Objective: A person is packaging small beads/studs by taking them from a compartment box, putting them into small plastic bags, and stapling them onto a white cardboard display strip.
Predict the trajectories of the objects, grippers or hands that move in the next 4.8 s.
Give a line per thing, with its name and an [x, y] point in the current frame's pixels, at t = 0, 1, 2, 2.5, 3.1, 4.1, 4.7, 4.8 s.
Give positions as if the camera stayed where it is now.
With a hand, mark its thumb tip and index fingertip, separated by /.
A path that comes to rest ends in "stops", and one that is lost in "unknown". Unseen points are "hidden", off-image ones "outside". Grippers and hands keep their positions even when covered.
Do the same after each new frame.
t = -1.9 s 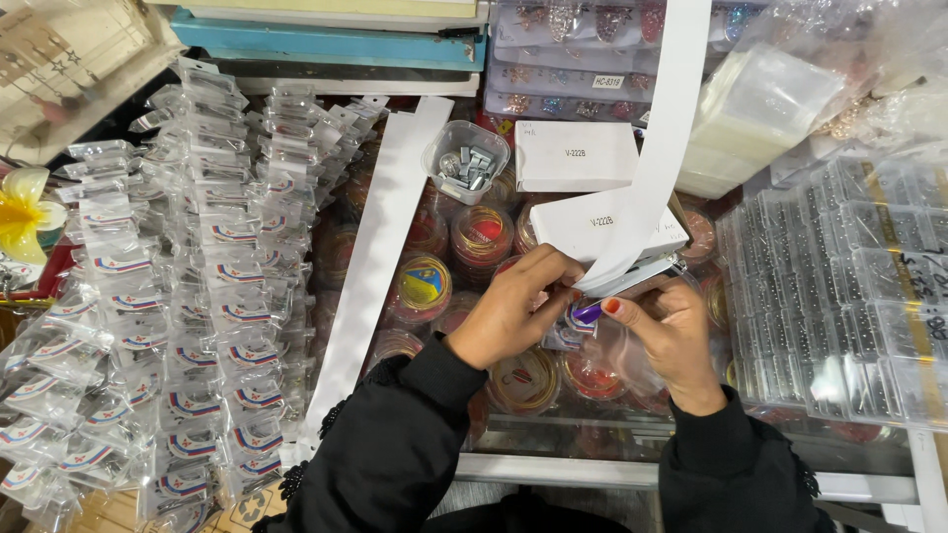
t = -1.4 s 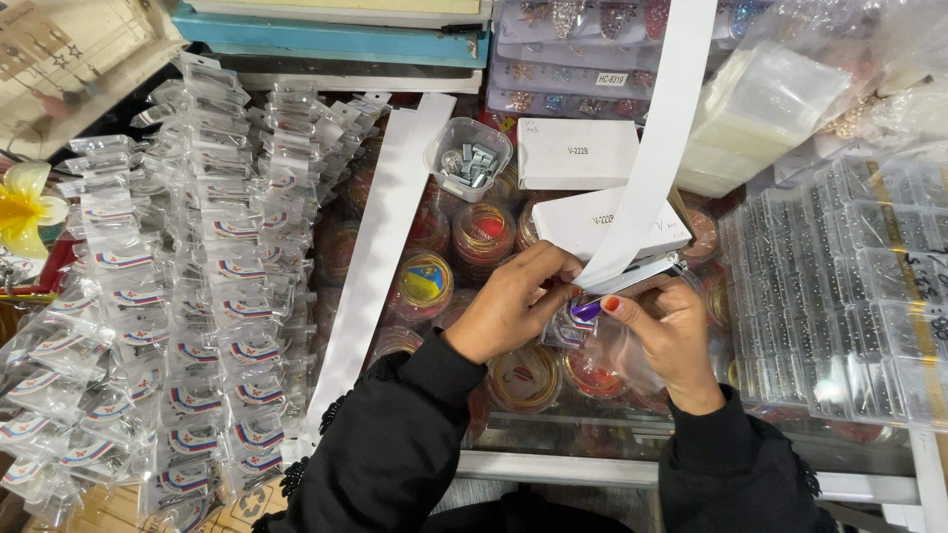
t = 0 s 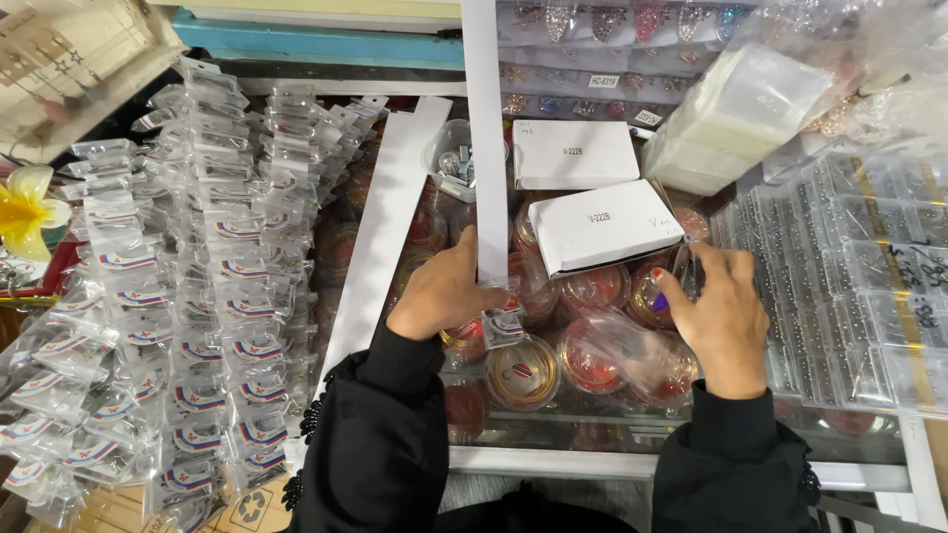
white cardboard display strip: [487, 145] [487, 123] stops
metal stapler with purple tip: [678, 278] hidden hidden hidden [694, 266] stops
small clear plastic bag: hidden [608, 333] [590, 270] [591, 277] [559, 310] [564, 280] [570, 293] [574, 294]
striped jewelry piece: hidden hidden [643, 260] [609, 282] [559, 316] [561, 290] [572, 302] [575, 303]
left hand: [509, 304]/[480, 255] [584, 337]/[591, 326] [572, 278]/[576, 269] [573, 283]/[577, 272] [579, 282]/[581, 274] [569, 275]/[568, 255] [563, 271]/[569, 257] [567, 269]/[578, 259]
right hand: [665, 273]/[692, 253] [646, 244]/[646, 239] [657, 267]/[661, 229] [620, 278]/[617, 255] [579, 316]/[572, 299] [591, 298]/[582, 276] [591, 280]/[593, 265] [594, 281]/[591, 269]

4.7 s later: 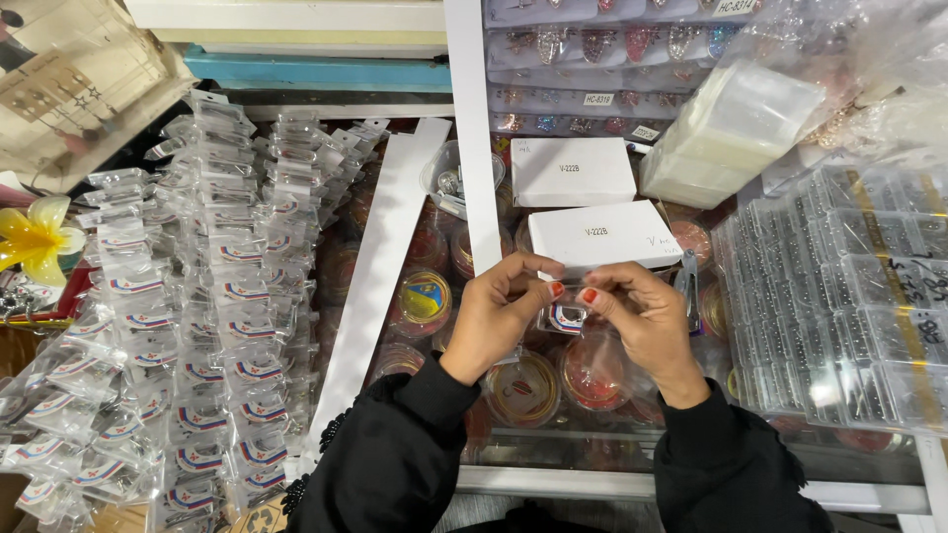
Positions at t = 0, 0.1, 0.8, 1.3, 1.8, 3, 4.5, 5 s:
white cardboard display strip: [474, 138] [474, 138] [474, 138] [474, 138] [472, 153] [556, 151] [633, 157] [522, 143]
metal stapler with purple tip: [687, 281] [687, 281] [687, 281] [687, 281] [687, 281] [678, 287] [633, 300] [695, 278]
small clear plastic bag: [498, 315] [498, 315] [498, 315] [498, 315] [498, 315] [560, 331] [575, 357] [508, 312]
small clear plastic bag: [564, 308] [567, 310] [566, 312] [566, 313] [577, 301] [563, 303] [575, 330] [509, 283]
striped jewelry piece: [566, 317] [569, 319] [569, 319] [571, 319] [577, 306] [565, 309] hidden [509, 287]
left hand: [557, 286]/[562, 273] [559, 285]/[570, 275] [550, 293]/[570, 279] [551, 297]/[569, 276] [479, 256]/[467, 245] [547, 291]/[557, 264] [587, 333]/[566, 310] [510, 287]/[505, 253]
right hand: [585, 295]/[587, 280] [588, 295]/[584, 284] [589, 300]/[586, 281] [584, 305]/[581, 287] [603, 282]/[603, 286] [668, 286]/[704, 261] [605, 323]/[610, 311] [676, 290]/[740, 230]

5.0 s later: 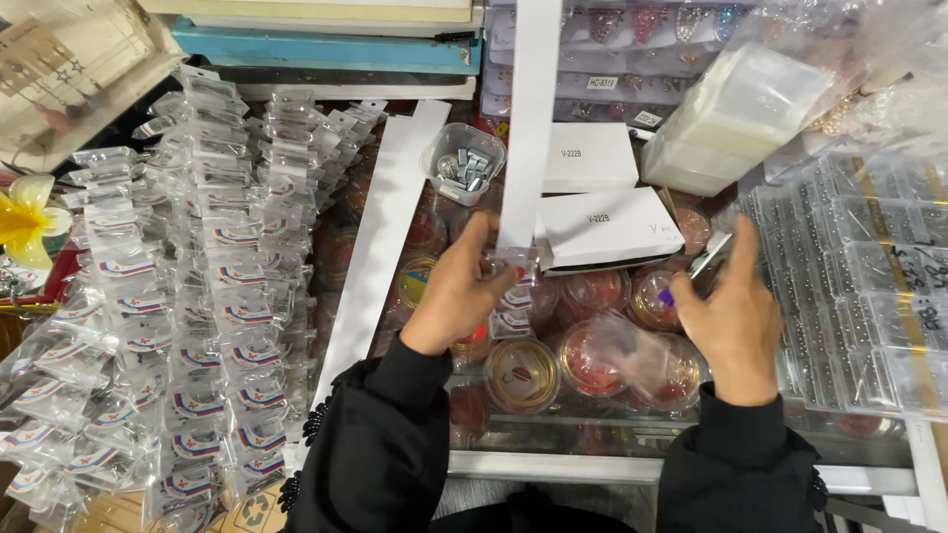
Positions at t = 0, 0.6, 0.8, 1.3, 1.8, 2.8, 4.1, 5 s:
white cardboard display strip: [530, 126] [484, 126] stops
small clear plastic bag: hidden hidden [625, 348] [622, 339] [582, 273] [604, 288] [570, 284] [573, 299]
striped jewelry piece: hidden hidden hidden hidden [652, 283] [632, 267] [568, 294] [575, 306]
left hand: [515, 274]/[510, 240] [596, 345]/[590, 316] [600, 385]/[608, 359] [598, 348]/[609, 339] [554, 269]/[562, 264] [581, 285]/[588, 276] [569, 283]/[571, 272] [570, 276]/[573, 267]
right hand: [680, 278]/[745, 219] [657, 268]/[648, 249] [656, 254]/[660, 242] [650, 263]/[658, 237] [663, 286]/[649, 254] [639, 273]/[659, 273] [587, 320]/[573, 287] [593, 284]/[596, 273]

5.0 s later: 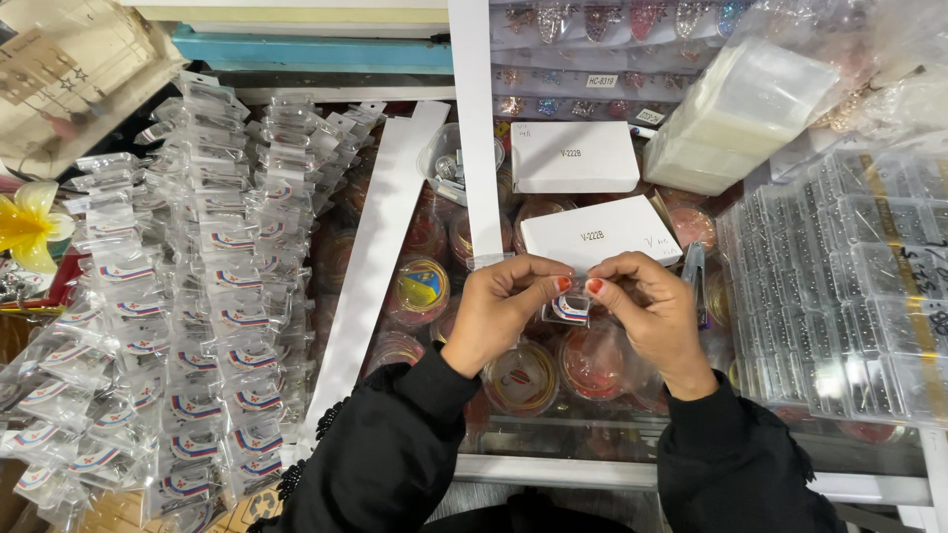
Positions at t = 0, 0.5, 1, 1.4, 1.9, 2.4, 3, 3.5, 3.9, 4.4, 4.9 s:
white cardboard display strip: [476, 126] [476, 126] [476, 126] [476, 126] [476, 126] [582, 139] [587, 139] [565, 139] [616, 132] [651, 129] [653, 129]
metal stapler with purple tip: [695, 278] [695, 278] [695, 278] [695, 278] [695, 278] [695, 278] [695, 278] [684, 277] [681, 253] [619, 273] [626, 278]
small clear plastic bag: [499, 297] [499, 297] [499, 297] [499, 297] [499, 297] [538, 349] [551, 352] [543, 340] [551, 353] stops
small clear plastic bag: [489, 262] [489, 262] [489, 262] [489, 262] [489, 262] [544, 321] [553, 325] [544, 312] [556, 326] [560, 333] [560, 337]
small clear plastic bag: [570, 301] [573, 304] [567, 302] [567, 309] [591, 286] [590, 289] [563, 295] [552, 282] [570, 296] [573, 303] [526, 277]
striped jewelry piece: [494, 271] [494, 271] [494, 271] [494, 271] [494, 271] [545, 325] [555, 328] [546, 317] [559, 330] [563, 336] [536, 322]
striped jewelry piece: [572, 308] [576, 309] [568, 308] [568, 315] [593, 291] [592, 294] [563, 301] [552, 286] [569, 302] hidden hidden
left hand: [566, 278]/[570, 268] [552, 277]/[582, 270] [549, 282]/[571, 269] [556, 291]/[576, 273] [484, 235]/[465, 210] [540, 269]/[549, 255] [545, 275]/[551, 267] [537, 266]/[543, 263] [551, 280]/[560, 273] [562, 287]/[571, 275] [588, 311]/[568, 286]
right hand: [591, 285]/[593, 274] [608, 289]/[592, 284] [591, 286]/[585, 277] [590, 295]/[579, 288] [614, 273]/[617, 270] [615, 272]/[620, 266] [590, 278]/[596, 266] [671, 286]/[711, 245] [669, 273]/[686, 235] [602, 291]/[615, 259] [611, 294]/[622, 276]

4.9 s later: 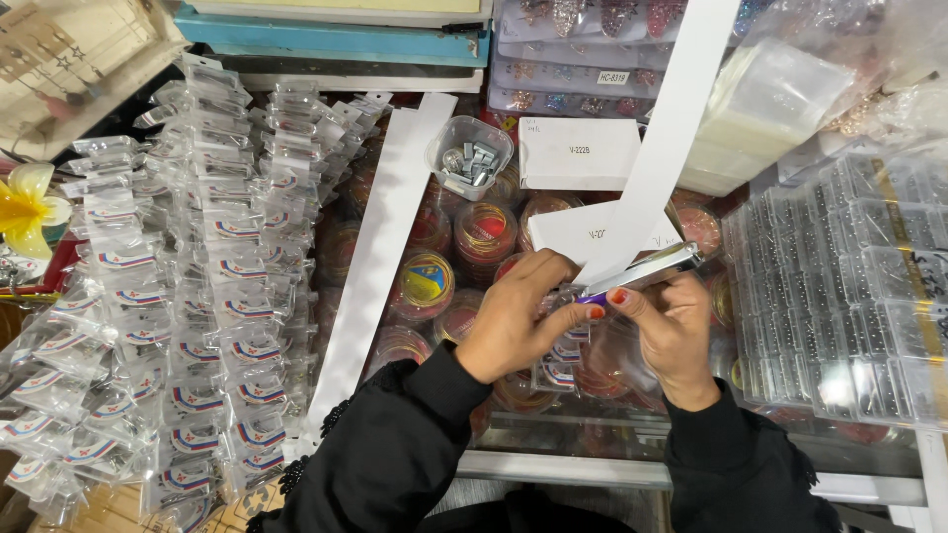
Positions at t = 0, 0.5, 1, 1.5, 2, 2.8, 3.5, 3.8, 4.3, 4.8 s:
white cardboard display strip: [673, 126] [499, 117] [492, 122] stops
metal stapler with purple tip: [640, 275] [735, 257] [693, 280] hidden hidden hidden [700, 278] stops
white V-222B box with flap lid: [600, 235] [600, 235] [600, 235] [608, 233] [623, 251] [606, 250] stops
small clear plastic bag: [563, 352] [500, 309] [498, 320] stops
small clear plastic bag: [572, 333] [497, 281] [492, 290] stops
small clear plastic bag: [535, 272] [495, 249] [493, 262] stops
small clear plastic bag: hidden hidden [636, 357] [628, 358] [592, 273] [619, 311] [601, 294] [575, 318] [572, 284] [580, 277]
striped jewelry piece: [543, 318] [519, 305] [497, 293] stops
striped jewelry piece: hidden hidden hidden hidden hidden [659, 283] [612, 295] [571, 327] [572, 292] [579, 288]
left hand: [597, 309]/[577, 282] [510, 255]/[483, 199] [605, 404]/[615, 362] [604, 384]/[605, 373] [569, 275]/[583, 273] [596, 312]/[603, 304] [601, 303]/[606, 297] [589, 301]/[595, 299] [580, 281]/[579, 268] [582, 277]/[581, 257]
right hand: [617, 291]/[629, 274] [708, 263]/[800, 211] [677, 284]/[710, 250] [621, 262]/[633, 255] [622, 270]/[623, 257] [664, 292]/[680, 253] [622, 296]/[627, 279] [594, 334]/[583, 309] [596, 310]/[590, 278] [601, 308]/[588, 272]

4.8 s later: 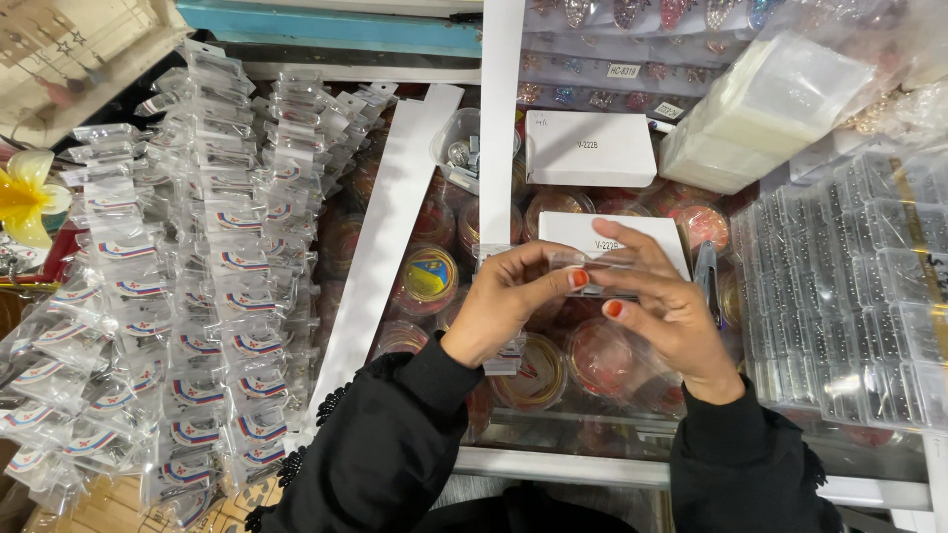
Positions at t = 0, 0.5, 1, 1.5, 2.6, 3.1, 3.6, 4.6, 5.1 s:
white cardboard display strip: [498, 118] [498, 118] [498, 118] [498, 118] [498, 118] [509, 91] [529, 80] [571, 91] [545, 88]
small clear plastic bag: [502, 318] [502, 318] [502, 318] [502, 318] [502, 318] [502, 318] [514, 342] [538, 354] [526, 336]
small clear plastic bag: [497, 288] [497, 288] [497, 288] [497, 288] [497, 288] [497, 288] [516, 310] [542, 325] [528, 307]
small clear plastic bag: [493, 255] [493, 255] [493, 255] [493, 255] [493, 255] [493, 255] [517, 276] [547, 297] [530, 278]
small clear plastic bag: [588, 275] [588, 295] [586, 300] [587, 294] [590, 292] [599, 292] [605, 282] [555, 266] [536, 246]
striped jewelry piece: [502, 290] [502, 290] [502, 290] [502, 290] [502, 290] [502, 290] [515, 313] [542, 328] [529, 310]
striped jewelry piece: [499, 263] [499, 263] hidden hidden hidden hidden [517, 279] [547, 300] [531, 281]
striped jewelry piece: [587, 287] [587, 307] [585, 310] [587, 304] [588, 300] [600, 297] [604, 285] [555, 270] [538, 252]
left hand: [590, 275]/[590, 255] [586, 287]/[585, 269] [567, 278]/[591, 260] [566, 285]/[585, 250] [568, 282]/[596, 261] [506, 231]/[485, 199] [513, 235]/[512, 232] [542, 249]/[543, 251] [523, 231]/[517, 246]
right hand: [608, 307]/[596, 271] [608, 281]/[606, 278] [615, 285]/[607, 271] [611, 291]/[606, 265] [610, 289]/[606, 279] [624, 283]/[621, 280] [631, 272]/[626, 270] [578, 247]/[587, 232] [692, 305]/[706, 249]

